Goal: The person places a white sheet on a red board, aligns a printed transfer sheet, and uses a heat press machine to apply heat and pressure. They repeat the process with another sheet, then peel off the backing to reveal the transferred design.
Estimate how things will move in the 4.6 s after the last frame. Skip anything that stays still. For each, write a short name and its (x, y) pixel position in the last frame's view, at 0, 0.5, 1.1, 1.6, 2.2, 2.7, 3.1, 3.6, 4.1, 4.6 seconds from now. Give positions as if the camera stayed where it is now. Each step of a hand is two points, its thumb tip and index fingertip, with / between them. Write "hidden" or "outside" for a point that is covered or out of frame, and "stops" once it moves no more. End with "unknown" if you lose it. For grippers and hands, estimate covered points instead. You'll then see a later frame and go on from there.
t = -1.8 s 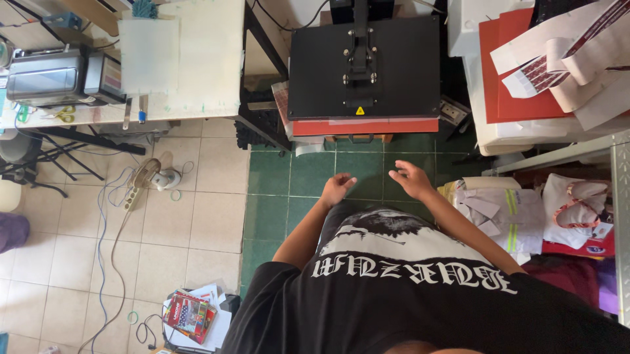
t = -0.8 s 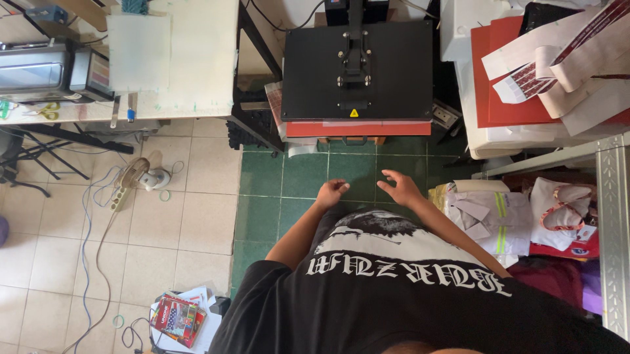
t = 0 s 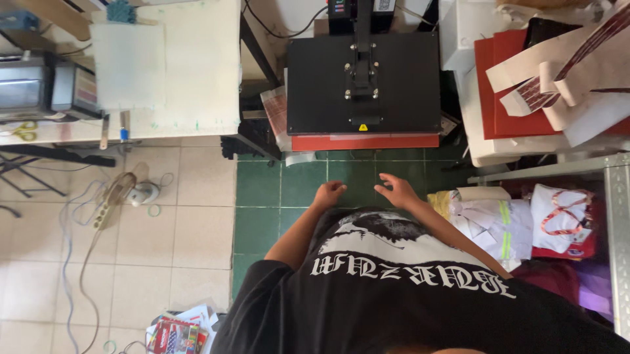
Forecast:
left hand: (348, 184)/(343, 180) (350, 163)/(346, 159) (350, 153)/(347, 150) (352, 151)/(347, 149) (341, 168)/(337, 168) (340, 175)/(337, 173) (342, 171)/(338, 170) (356, 159)/(352, 156) (370, 157)/(369, 157) (378, 149)/(375, 142)
right hand: (375, 188)/(380, 172) (378, 176)/(386, 163) (374, 159)/(380, 145) (378, 151)/(381, 139) (379, 156)/(380, 147) (373, 165)/(373, 154) (376, 163)/(378, 152) (395, 167)/(401, 158) (400, 172)/(408, 164) (403, 159)/(406, 148)

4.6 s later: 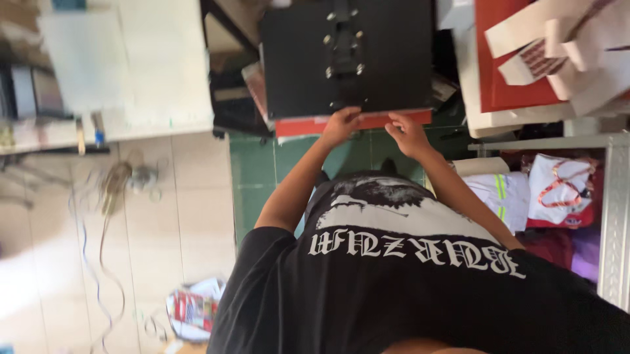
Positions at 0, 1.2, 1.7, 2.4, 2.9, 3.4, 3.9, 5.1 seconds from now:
left hand: (360, 118)/(357, 110) (360, 116)/(343, 101) (367, 87)/(359, 54) (329, 65)/(361, 69) (329, 60)/(336, 86) (336, 47)/(368, 57) (368, 91)/(363, 44) (330, 103)/(325, 96)
right hand: (386, 126)/(390, 114) (370, 131)/(358, 108) (363, 66)/(353, 51) (325, 112)/(322, 79) (337, 87)/(329, 69) (335, 106)/(330, 70) (349, 46)/(317, 57) (395, 93)/(396, 88)

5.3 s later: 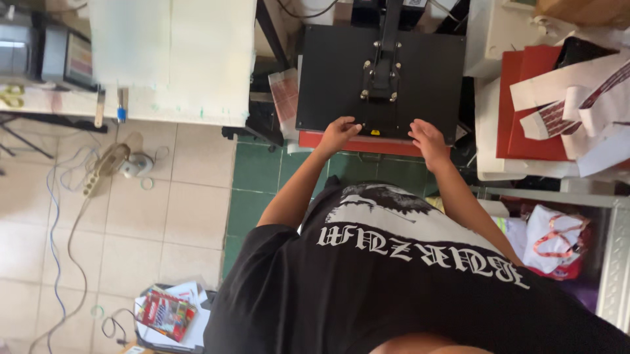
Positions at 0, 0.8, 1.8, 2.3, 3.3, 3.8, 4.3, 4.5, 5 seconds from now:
left hand: (359, 129)/(354, 122) (361, 147)/(352, 138) (366, 146)/(355, 137) (363, 144)/(355, 137) (357, 140)/(350, 133) (354, 134)/(350, 129) (355, 130)/(349, 124) (358, 129)/(351, 124) (359, 137)/(351, 131)
right hand: (415, 129)/(415, 124) (407, 146)/(408, 137) (402, 141)/(406, 132) (400, 137)/(402, 129) (386, 135)/(391, 126) (385, 138)/(392, 129) (383, 138)/(389, 128) (388, 139)/(394, 129) (391, 142)/(396, 132)

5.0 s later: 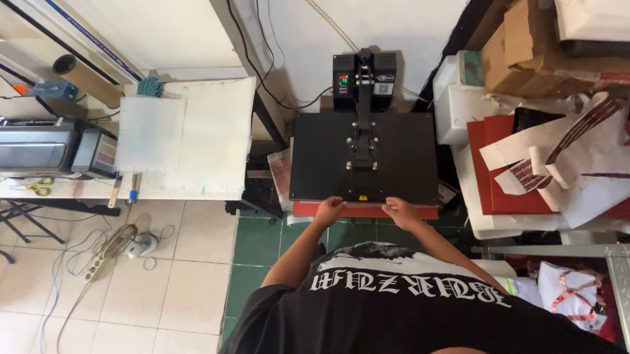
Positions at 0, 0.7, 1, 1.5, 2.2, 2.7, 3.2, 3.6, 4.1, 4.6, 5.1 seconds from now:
left hand: (349, 200)/(343, 196) (349, 208)/(344, 205) (350, 208)/(344, 205) (351, 211)/(345, 207) (351, 210)/(346, 209) (349, 208)/(344, 205) (351, 195)/(345, 191) stops

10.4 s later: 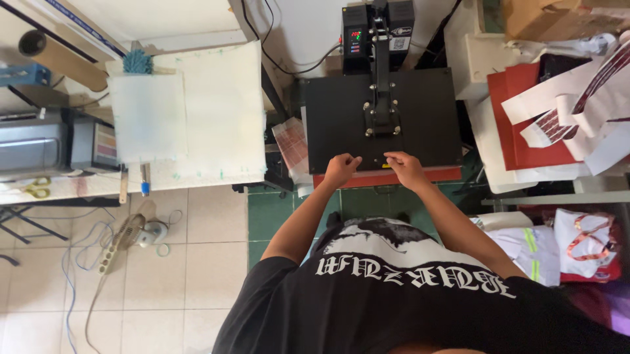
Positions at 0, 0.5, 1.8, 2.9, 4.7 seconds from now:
left hand: (359, 159)/(354, 165) (366, 164)/(363, 162) (382, 177)/(375, 172) (395, 163)/(392, 162) unknown
right hand: (387, 159)/(385, 153) (398, 163)/(395, 159) (413, 164)/(412, 156) (397, 152)/(388, 150) (411, 145)/(409, 141)

